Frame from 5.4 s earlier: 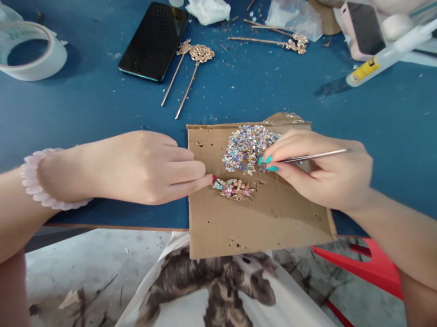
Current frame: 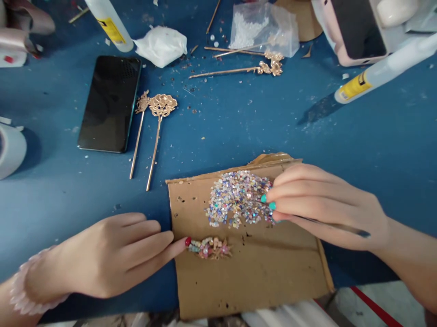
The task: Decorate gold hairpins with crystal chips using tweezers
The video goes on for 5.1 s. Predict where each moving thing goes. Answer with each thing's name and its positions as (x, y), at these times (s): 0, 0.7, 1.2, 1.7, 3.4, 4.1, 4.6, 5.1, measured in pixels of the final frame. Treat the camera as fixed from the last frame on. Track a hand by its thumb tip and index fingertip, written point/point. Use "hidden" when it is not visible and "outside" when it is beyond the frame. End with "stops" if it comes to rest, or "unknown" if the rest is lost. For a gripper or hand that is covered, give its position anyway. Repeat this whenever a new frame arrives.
metal tweezers: (315, 221) (311, 220) (318, 218) (323, 214) (315, 216) (314, 215) (318, 216) (311, 188)
crystal-decorated gold hairpin: (208, 247) (208, 247) (208, 246) (208, 247) (208, 248) (208, 248) (208, 243) (206, 234)
left hand: (159, 251)/(182, 240) (155, 247)/(183, 240) (153, 251)/(181, 242) (157, 253)/(184, 243) (156, 257)/(177, 249) (148, 251)/(177, 247) (149, 248)/(181, 242) (159, 237)/(177, 233)
right hand: (275, 209)/(275, 215) (269, 217)/(269, 215) (274, 209)/(275, 211) (276, 205)/(277, 210) (272, 206)/(271, 210) (271, 207)/(269, 210) (274, 211)/(273, 212) (278, 193)/(275, 194)

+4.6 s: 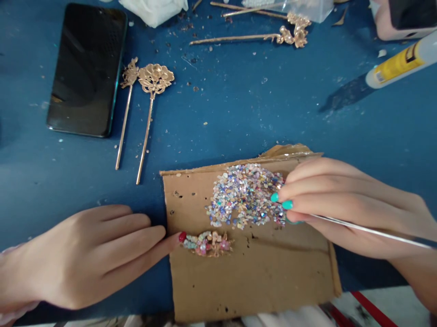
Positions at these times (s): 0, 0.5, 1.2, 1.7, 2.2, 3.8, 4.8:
metal tweezers: (350, 224) (346, 188) (276, 270) (268, 228) (309, 150) (305, 133) (305, 145)
brown cardboard sheet: (247, 237) (247, 237) (245, 236) (236, 199) (234, 188) stops
crystal-decorated gold hairpin: (206, 243) (205, 235) (203, 219) (199, 208) (193, 188) (195, 193) (195, 193)
left hand: (137, 249)/(175, 242) (148, 239)/(171, 233) (151, 226)/(170, 216) (147, 215)/(172, 206) (145, 200)/(164, 190) (146, 207)/(164, 195) (144, 208)/(166, 196)
right hand: (288, 213)/(288, 215) (297, 192)/(294, 194) (283, 320)/(259, 281) (271, 272)/(244, 232) (317, 158)/(267, 147) (265, 138)/(263, 148) (265, 150)/(259, 160)

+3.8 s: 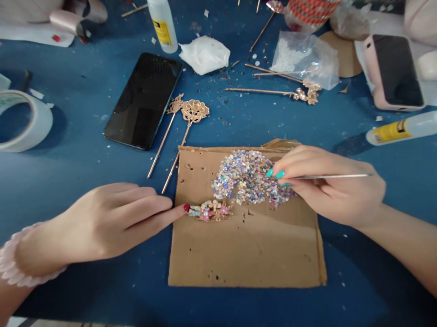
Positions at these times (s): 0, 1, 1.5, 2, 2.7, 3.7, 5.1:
metal tweezers: (318, 177) (318, 188) (318, 188) (317, 183) (319, 242) (295, 241) (288, 240)
right hand: (280, 173)/(280, 183) (280, 183)/(276, 193) (279, 183)/(276, 193) (277, 180)/(274, 193) (277, 221)/(269, 234) (269, 225)/(256, 233) (253, 218)/(239, 231)

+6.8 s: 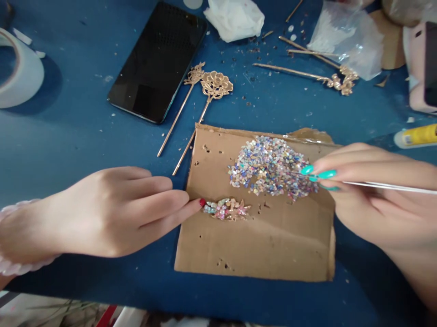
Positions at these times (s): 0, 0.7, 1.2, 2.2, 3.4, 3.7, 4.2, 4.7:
metal tweezers: (365, 184) (367, 179) (363, 180) (358, 183) (352, 173) stops
right hand: (317, 178)/(320, 190) (305, 169)/(305, 178) (304, 169)/(303, 180) (303, 172)/(305, 185) (303, 170)/(304, 176) (304, 171)/(304, 176) (303, 168)/(303, 175) (304, 171)/(307, 176)

